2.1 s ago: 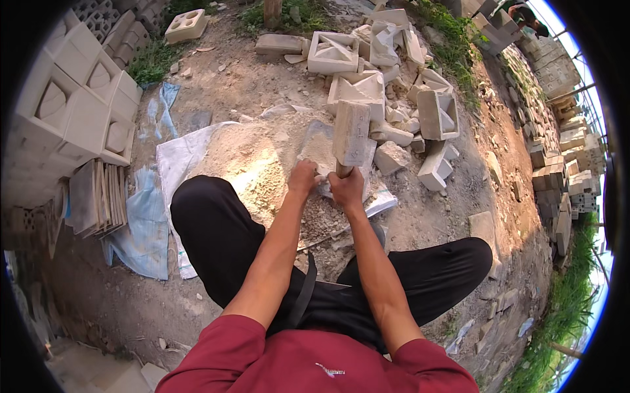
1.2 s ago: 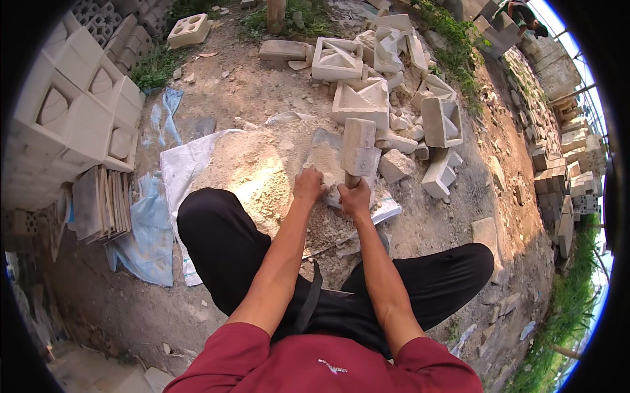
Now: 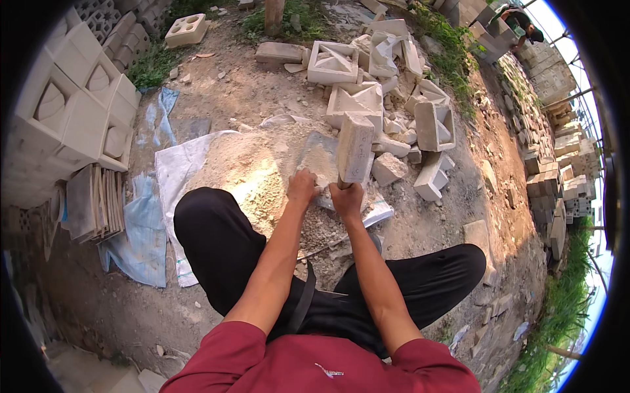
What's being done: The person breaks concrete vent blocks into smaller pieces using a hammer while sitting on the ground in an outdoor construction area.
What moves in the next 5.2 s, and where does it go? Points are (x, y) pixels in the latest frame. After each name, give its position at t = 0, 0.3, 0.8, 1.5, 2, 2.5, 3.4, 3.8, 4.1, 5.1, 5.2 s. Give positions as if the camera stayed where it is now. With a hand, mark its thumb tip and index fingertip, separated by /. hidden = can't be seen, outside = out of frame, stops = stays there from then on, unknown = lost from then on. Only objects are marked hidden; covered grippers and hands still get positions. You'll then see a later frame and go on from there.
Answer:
block-headed wooden mallet: (353, 151) (355, 155) (350, 165) (347, 155) (342, 161) (338, 167) (348, 154) (353, 143) (350, 151) stops

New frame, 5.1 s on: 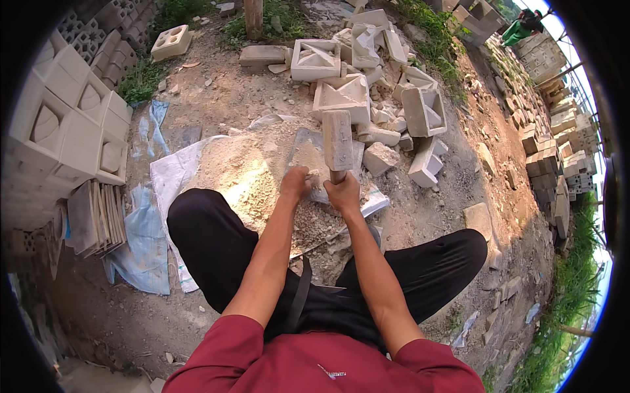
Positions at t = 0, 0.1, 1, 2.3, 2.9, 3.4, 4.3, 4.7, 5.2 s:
block-headed wooden mallet: (338, 143) (335, 141) (344, 155) (318, 170) (325, 157) (316, 157) (314, 152) (315, 156) (328, 148)
small concrete fragment: (313, 176) (310, 175) (308, 172) (262, 74) (225, 74) (228, 76) (232, 76) (229, 84) (227, 84)
left hand: (311, 180)/(307, 177) (311, 180)/(305, 176) (310, 175)/(305, 166) (258, 75)/(258, 75) (212, 85)/(218, 81) (214, 88)/(220, 83) (218, 88)/(223, 85) (215, 89)/(222, 87) (209, 89)/(219, 87)
right hand: (327, 181)/(337, 178) (328, 178)/(337, 174) (335, 189)/(344, 188) (315, 204)/(324, 200) (317, 181)/(326, 193) (308, 184)/(319, 190) (307, 181)/(315, 187) (308, 181)/(317, 190) (317, 173)/(321, 187)

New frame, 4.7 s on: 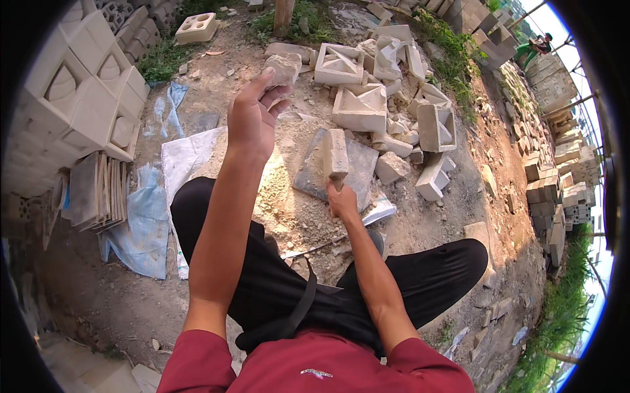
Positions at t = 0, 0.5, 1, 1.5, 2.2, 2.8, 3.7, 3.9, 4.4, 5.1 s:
block-headed wooden mallet: (336, 157) (350, 151) (337, 149) (324, 165) (332, 142) (334, 159) (317, 153) (339, 128) (349, 142) (336, 143)
small concrete fragment: (282, 69) (280, 69) (283, 65) (269, 59) (291, 43) (274, 52) (356, 10) (372, 5) (318, 42) (246, 27)
left hand: (269, 71)/(273, 71) (264, 70)/(270, 71) (267, 67)/(272, 67) (251, 61)/(258, 62) (274, 46)/(285, 47) (259, 51)/(263, 54) outside outside (317, 52)/(315, 37) (247, 31)/(239, 28)
right hand: (327, 181)/(333, 191) (337, 174)/(338, 188) (325, 176)/(329, 188) (318, 190)/(330, 196) (319, 169)/(330, 174) (327, 183)/(341, 185) (311, 178)/(319, 185) (331, 159)/(341, 162) (341, 169)/(352, 170) (331, 168)/(343, 173)

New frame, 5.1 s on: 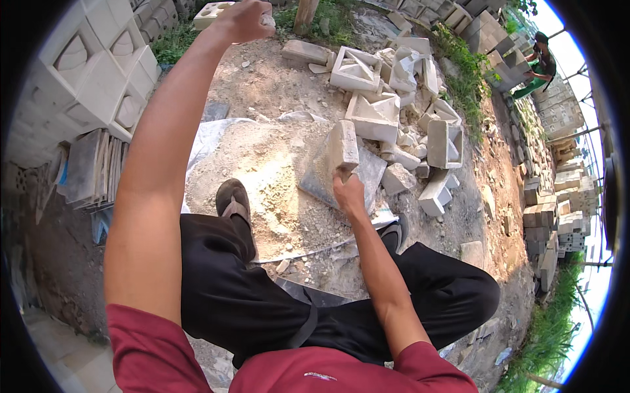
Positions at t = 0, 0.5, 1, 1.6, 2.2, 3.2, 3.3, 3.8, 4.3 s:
block-headed wooden mallet: (344, 148) (342, 137) (345, 141) (350, 168) (335, 150) (354, 146) (344, 162) (342, 152) (322, 147)
small concrete fragment: (268, 21) (254, 22) (258, 31) (272, 100) (286, 163) (286, 165) (286, 162) (285, 161) (272, 170)
left hand: (269, 25)/(261, 20) (253, 32)/(246, 22) (260, 36)/(257, 23) (309, 157)/(313, 152) (282, 157)/(285, 153) (280, 161)/(285, 158) (282, 159)/(286, 156) (281, 157)/(282, 154) (279, 167)/(279, 163)
right hand: (336, 173)/(347, 179) (331, 166)/(342, 173) (334, 170)/(345, 177) (341, 190)/(356, 192) (325, 175)/(337, 180) (341, 174)/(356, 180) (338, 184)/(354, 187) (330, 180)/(346, 177) (322, 166)/(332, 172)

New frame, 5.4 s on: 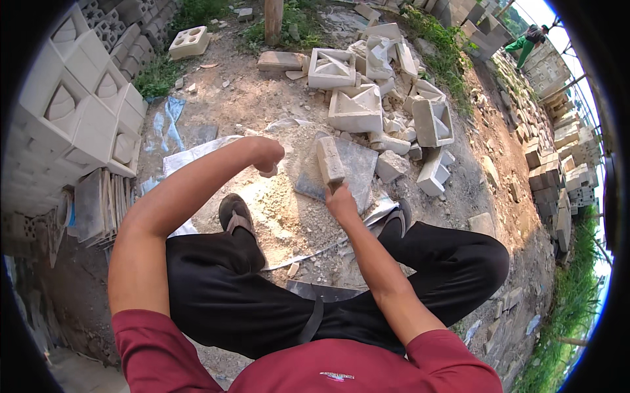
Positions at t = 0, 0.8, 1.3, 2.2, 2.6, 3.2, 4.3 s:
block-headed wooden mallet: (331, 162) (335, 151) (336, 159) (324, 154) (324, 157) (349, 152) (373, 141)
small concrete fragment: (268, 172) (274, 182) (276, 179) (272, 182) (282, 168) (270, 170) (268, 176)
right hand: (333, 180)/(343, 182) (333, 172)/(342, 181) (331, 178)/(345, 184) (321, 173)/(337, 172) (323, 181)/(336, 183) (348, 183)/(362, 182) (360, 169)/(376, 162)

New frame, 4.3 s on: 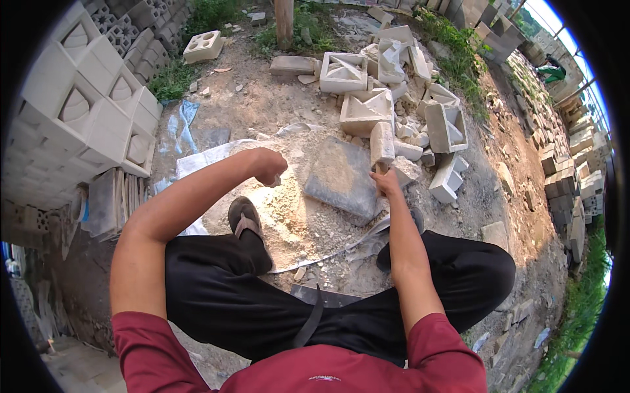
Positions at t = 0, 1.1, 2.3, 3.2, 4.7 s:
block-headed wooden mallet: (382, 145) (318, 120) (329, 110) (360, 109) (356, 120)
small concrete fragment: (274, 181) (278, 178) (288, 118) (282, 104) (303, 112)
square gray slab: (344, 178) (321, 160) (317, 159) (298, 155) (312, 163)
left hand: (269, 183)/(272, 176) (276, 179)/(279, 171) (286, 102)/(293, 105) (297, 102)/(290, 109) (327, 121)/(302, 108)
right hand: (369, 175)/(385, 167) (338, 162)/(348, 143) (334, 158)/(344, 143) (346, 152)/(349, 143) (331, 156)/(342, 154)

